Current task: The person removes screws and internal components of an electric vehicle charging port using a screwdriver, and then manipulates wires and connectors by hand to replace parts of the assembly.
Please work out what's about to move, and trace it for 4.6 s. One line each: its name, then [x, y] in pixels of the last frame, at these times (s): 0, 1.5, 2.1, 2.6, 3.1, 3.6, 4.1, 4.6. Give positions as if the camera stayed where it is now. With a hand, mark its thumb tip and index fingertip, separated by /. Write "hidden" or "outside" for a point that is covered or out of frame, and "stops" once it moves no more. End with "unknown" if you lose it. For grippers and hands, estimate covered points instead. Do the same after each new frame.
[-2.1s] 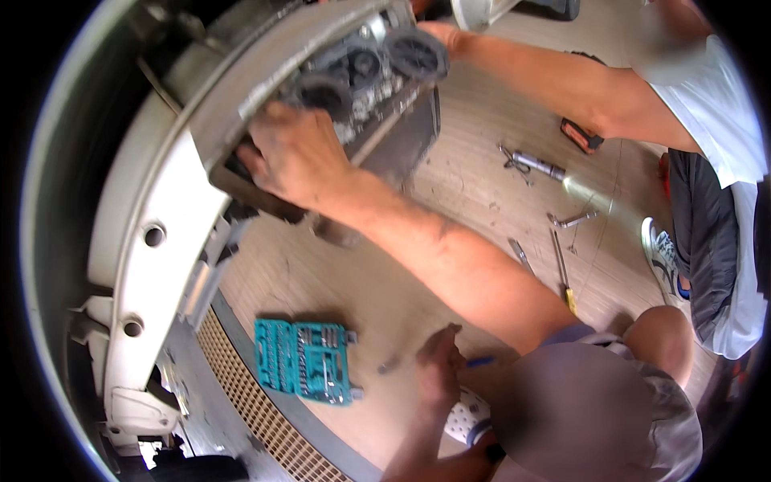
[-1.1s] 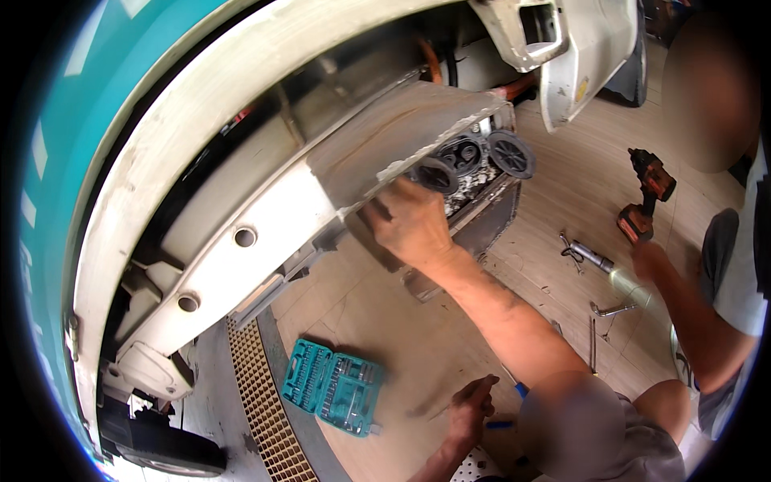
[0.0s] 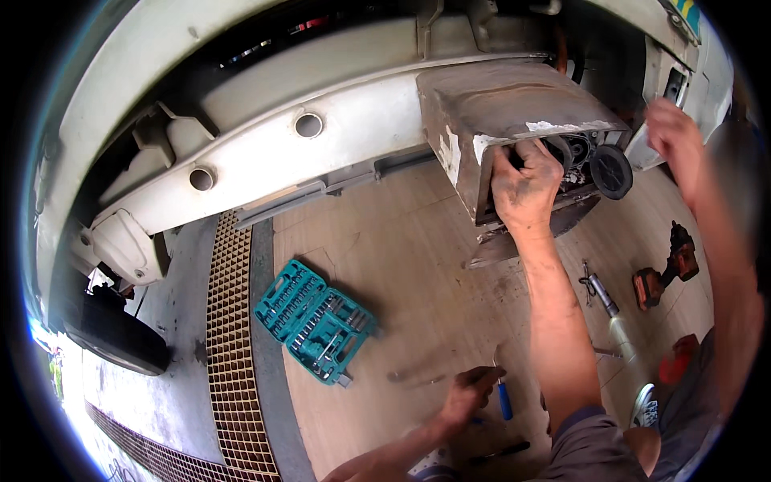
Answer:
left hand: [496, 370]/[500, 374] [495, 376]/[497, 375] [493, 375]/[496, 376] [492, 377]/[497, 377] [496, 379]/[498, 380] [493, 376]/[491, 385] [492, 377]/[488, 387] [481, 387]/[476, 399]
right hand: [497, 143]/[502, 133] [481, 149]/[489, 134] [477, 144]/[485, 127] [480, 146]/[488, 137] [474, 142]/[484, 137] [468, 137]/[482, 132] [464, 144]/[478, 127] [460, 134]/[472, 136]

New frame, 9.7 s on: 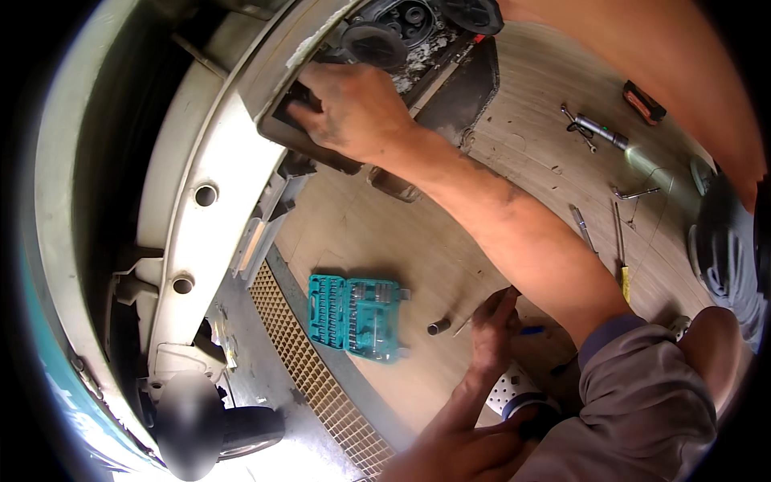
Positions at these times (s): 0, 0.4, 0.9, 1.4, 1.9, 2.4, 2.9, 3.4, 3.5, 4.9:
yellow-handled screwdriver: [623, 260] [623, 260] [623, 260] [625, 256] [608, 226] [397, 172] [402, 165] [350, 166] [350, 157] [384, 129]
left hand: [511, 291]/[519, 294] [512, 289]/[516, 301] [519, 287]/[524, 296] [519, 260]/[528, 263] [552, 191]/[558, 185] [342, 94]/[354, 74] [344, 95]/[348, 76] [330, 96]/[347, 81] [332, 92]/[349, 79] [326, 91]/[339, 82]
right hand: [296, 103]/[317, 94] [297, 102]/[318, 94] [324, 111]/[332, 93] [628, 280]/[642, 266] [627, 252]/[628, 237] [474, 201]/[465, 148] [477, 194]/[466, 141] [488, 183]/[448, 130] [493, 165]/[451, 117] [449, 186]/[501, 148]

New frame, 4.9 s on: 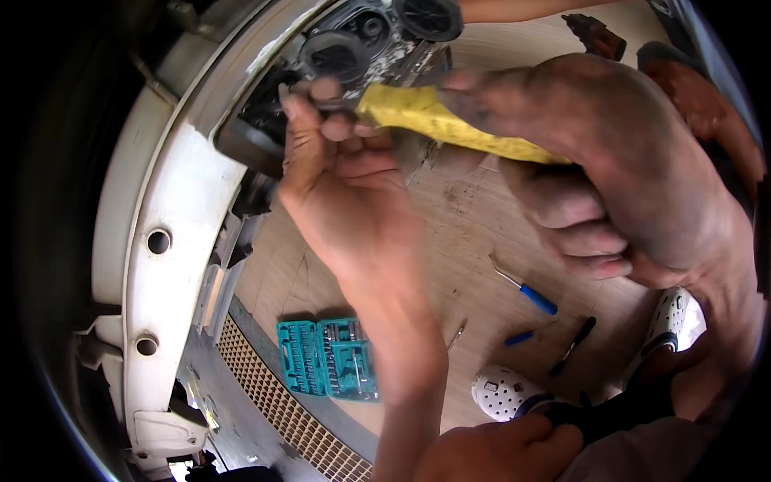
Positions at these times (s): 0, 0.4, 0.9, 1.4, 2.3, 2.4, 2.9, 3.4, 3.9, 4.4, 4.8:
yellow-handled screwdriver: [392, 107] [373, 143] [343, 134] [357, 142] [400, 128] [392, 143] [381, 142] [394, 129] [380, 144] [375, 134] [365, 155]
left hand: [285, 110]/[299, 99] [291, 109]/[310, 101] [290, 112]/[314, 97] [309, 111]/[339, 95] [328, 96]/[365, 81] [323, 100]/[362, 87] [325, 108]/[360, 90] [337, 102]/[370, 85] [343, 105]/[370, 84] [344, 105]/[374, 88] [365, 160]/[387, 144]
right hand: [449, 187]/[487, 147] [442, 188]/[484, 163] [443, 172]/[482, 162] [470, 161]/[476, 112] [487, 157]/[498, 131] [479, 176]/[480, 107] [474, 103]/[482, 146] [456, 143]/[475, 133] [447, 155]/[424, 103] [440, 139]/[431, 112] [428, 166]/[402, 110]

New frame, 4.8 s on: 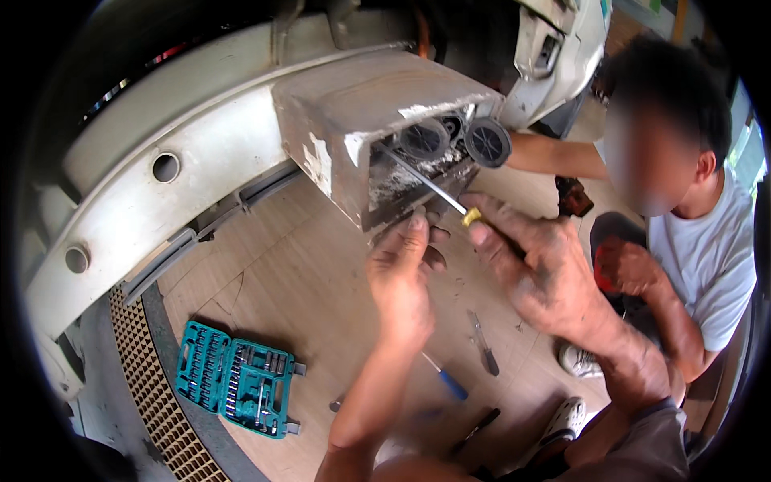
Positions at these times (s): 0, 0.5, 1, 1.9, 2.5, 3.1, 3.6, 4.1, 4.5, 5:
yellow-handled screwdriver: [467, 214] [566, 255] [524, 332] [534, 343] stops
small metal screw: hidden hidden hidden [421, 326] [396, 322] [365, 314] hidden hidden hidden hidden
left hand: [418, 214]/[430, 211] [432, 296]/[431, 293] [463, 344]/[468, 329] [397, 322]/[407, 324] [382, 320]/[399, 319] [348, 320]/[370, 313] [460, 383]/[460, 381] [457, 393]/[458, 390] [457, 389]/[456, 387] [451, 392]/[453, 387]
right hand: [484, 237]/[478, 198] [479, 257]/[494, 254] [518, 345]/[522, 335] [441, 329]/[441, 314] [406, 334]/[407, 318] [387, 328]/[389, 314] [389, 171]/[388, 172] [379, 171]/[379, 159] [380, 175]/[379, 160] [380, 168]/[378, 164]

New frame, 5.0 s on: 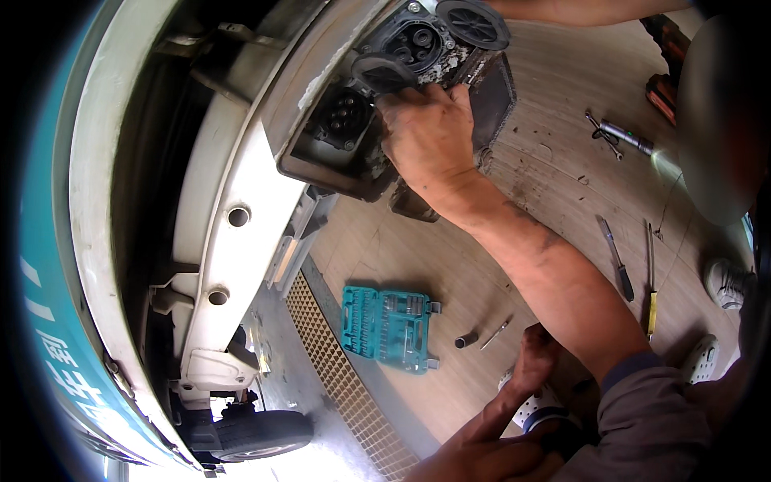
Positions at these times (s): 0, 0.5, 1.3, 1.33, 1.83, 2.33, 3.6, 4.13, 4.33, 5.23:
yellow-handled screwdriver: [652, 286] [652, 286] [652, 286] [652, 286] [652, 286] [652, 286] [520, 175] [479, 155] [478, 150] [455, 138]
left hand: [563, 334]/[568, 327] [554, 339]/[562, 330] [561, 334]/[567, 328] [563, 334]/[569, 329] [566, 332]/[572, 326] [576, 300]/[579, 302] [455, 110]/[449, 98] [436, 110]/[409, 102] [437, 107]/[406, 106] [433, 86]/[452, 87]
right hand: [393, 121]/[390, 118] [392, 120]/[392, 115] [397, 118]/[401, 125] [399, 119]/[402, 126] [394, 114]/[399, 120] [603, 232]/[609, 213] [566, 199]/[565, 155] [537, 179]/[528, 140] [536, 175]/[525, 136] [519, 115]/[515, 107]

